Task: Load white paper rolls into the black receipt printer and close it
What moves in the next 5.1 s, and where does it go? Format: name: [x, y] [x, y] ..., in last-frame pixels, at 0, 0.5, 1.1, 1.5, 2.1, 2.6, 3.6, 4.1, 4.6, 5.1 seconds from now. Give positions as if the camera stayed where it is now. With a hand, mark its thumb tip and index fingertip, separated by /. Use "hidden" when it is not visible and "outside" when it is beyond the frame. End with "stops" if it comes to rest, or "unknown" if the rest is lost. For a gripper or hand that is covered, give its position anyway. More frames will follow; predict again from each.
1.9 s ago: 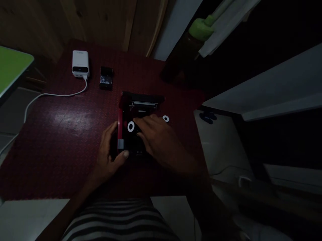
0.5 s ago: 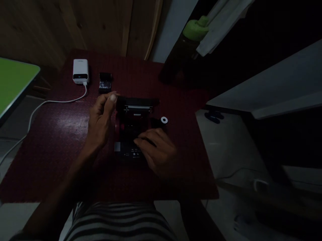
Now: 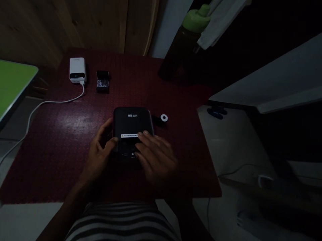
white paper roll with wide core: hidden hidden hidden hidden hidden [124, 127] [161, 145] stops
white paper roll with narrow core: [164, 118] [164, 118] [164, 118] [164, 118] [164, 118] [164, 118] [164, 118] [200, 126] [125, 128] hidden
left hand: [119, 135]/[114, 119] [117, 142]/[113, 124] [116, 143]/[112, 124] [116, 143]/[113, 124] [120, 148]/[113, 124] stops
right hand: [140, 150]/[133, 145] [157, 150]/[156, 137] [157, 153]/[150, 146] [157, 153]/[150, 146] [141, 130]/[131, 128] [130, 131]/[126, 128] [169, 130]/[171, 121] [180, 132]/[181, 120] [136, 130]/[127, 129] [132, 129]/[124, 129]

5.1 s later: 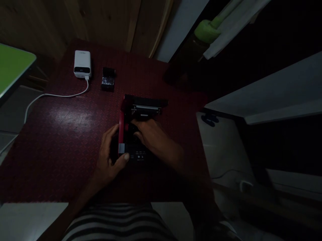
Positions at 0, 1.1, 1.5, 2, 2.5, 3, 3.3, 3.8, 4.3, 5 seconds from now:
white paper roll with wide core: [165, 149] [165, 149] [165, 149] [165, 149] [165, 149] [165, 149] [165, 149] [165, 149] [165, 149] [188, 148]
white paper roll with narrow core: hidden hidden hidden hidden hidden hidden hidden [189, 119] [171, 123] [172, 123]
left hand: [127, 152]/[119, 125] [125, 135]/[119, 118] [125, 136]/[120, 120] [122, 146]/[119, 126] stops
right hand: [137, 131]/[128, 130] [151, 154]/[139, 154] [152, 153]/[143, 154] [168, 162]/[164, 158] [167, 156]/[163, 152] [139, 133]/[130, 131] [134, 130]/[127, 131] [177, 126]/[181, 118] [166, 129]/[171, 121] [176, 154]/[176, 142]

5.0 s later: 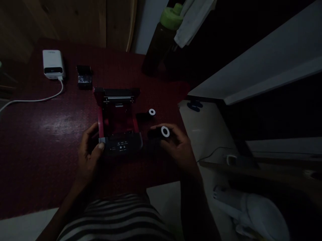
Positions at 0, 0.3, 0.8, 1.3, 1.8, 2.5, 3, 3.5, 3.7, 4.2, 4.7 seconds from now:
white paper roll with wide core: [166, 132] [116, 120] hidden hidden hidden hidden hidden hidden hidden hidden [172, 122]
left hand: [103, 140]/[99, 123] [102, 141]/[99, 124] [103, 141]/[98, 124] [98, 127]/[92, 110] [104, 124]/[98, 114] [104, 133]/[99, 117] [103, 140]/[98, 121] [104, 140]/[99, 122] [107, 144]/[98, 123] [112, 148]/[98, 123] [112, 148]/[98, 123]
right hand: [156, 140]/[155, 128] [126, 125]/[117, 119] [120, 123]/[114, 125] [124, 133]/[115, 136] [127, 140]/[121, 138] [128, 146]/[123, 134] [144, 145]/[143, 135] [147, 141]/[143, 133] [140, 128]/[131, 123] [118, 124]/[111, 125] [161, 130]/[163, 118]

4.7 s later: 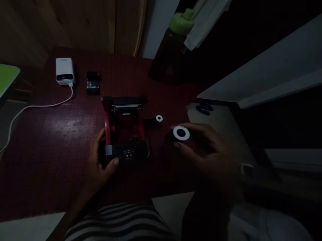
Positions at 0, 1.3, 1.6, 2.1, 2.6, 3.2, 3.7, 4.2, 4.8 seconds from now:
white paper roll with wide core: [181, 133] [156, 148] stops
white paper roll with narrow core: [159, 118] [183, 144] [119, 129] [119, 128] hidden hidden hidden hidden hidden
left hand: [118, 156]/[105, 129] [118, 156]/[106, 129] [118, 156]/[106, 130] [120, 156]/[105, 129] [119, 156]/[105, 129] [103, 138]/[95, 116] [109, 123]/[107, 119] [113, 135]/[107, 121] [111, 144]/[107, 127]
right hand: [169, 140]/[172, 128] [168, 143]/[157, 130] [128, 132]/[121, 134] [126, 130]/[122, 131] [124, 129]/[121, 134] [125, 140]/[122, 146] [133, 148]/[129, 153] [128, 150]/[128, 151] [144, 152]/[151, 138]

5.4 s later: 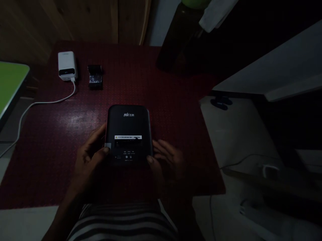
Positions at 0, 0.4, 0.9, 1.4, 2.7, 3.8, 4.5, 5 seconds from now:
left hand: [110, 144]/[109, 124] [109, 143]/[106, 125] [108, 143]/[107, 124] [113, 153]/[107, 127] [113, 152]/[105, 126] [113, 154]/[104, 127] [94, 99]/[100, 91] [110, 134]/[104, 115]
right hand: [148, 155]/[156, 140] [164, 144]/[170, 135] [157, 137]/[153, 128] [125, 127]/[119, 130] [159, 153]/[159, 141] [128, 128]/[123, 129] [133, 143]/[123, 144] [137, 153]/[126, 151]

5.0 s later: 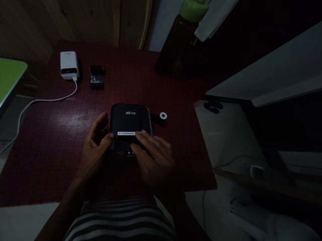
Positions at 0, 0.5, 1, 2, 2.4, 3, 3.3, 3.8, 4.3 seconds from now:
white paper roll with wide core: hidden hidden hidden hidden [124, 127] [160, 138] stops
white paper roll with narrow core: [163, 116] [163, 116] [163, 116] [163, 116] [163, 116] [163, 116] [163, 116] [196, 123] [122, 125]
left hand: [114, 131]/[107, 113] [113, 134]/[111, 120] [114, 138]/[112, 123] [118, 150]/[109, 124] stops
right hand: [139, 149]/[128, 147] [139, 151]/[131, 139] [157, 147]/[154, 136] [129, 126]/[122, 125] [133, 130]/[129, 126] [155, 143]/[157, 135] [167, 135]/[169, 124] [180, 129]/[176, 118] [133, 128]/[127, 130]

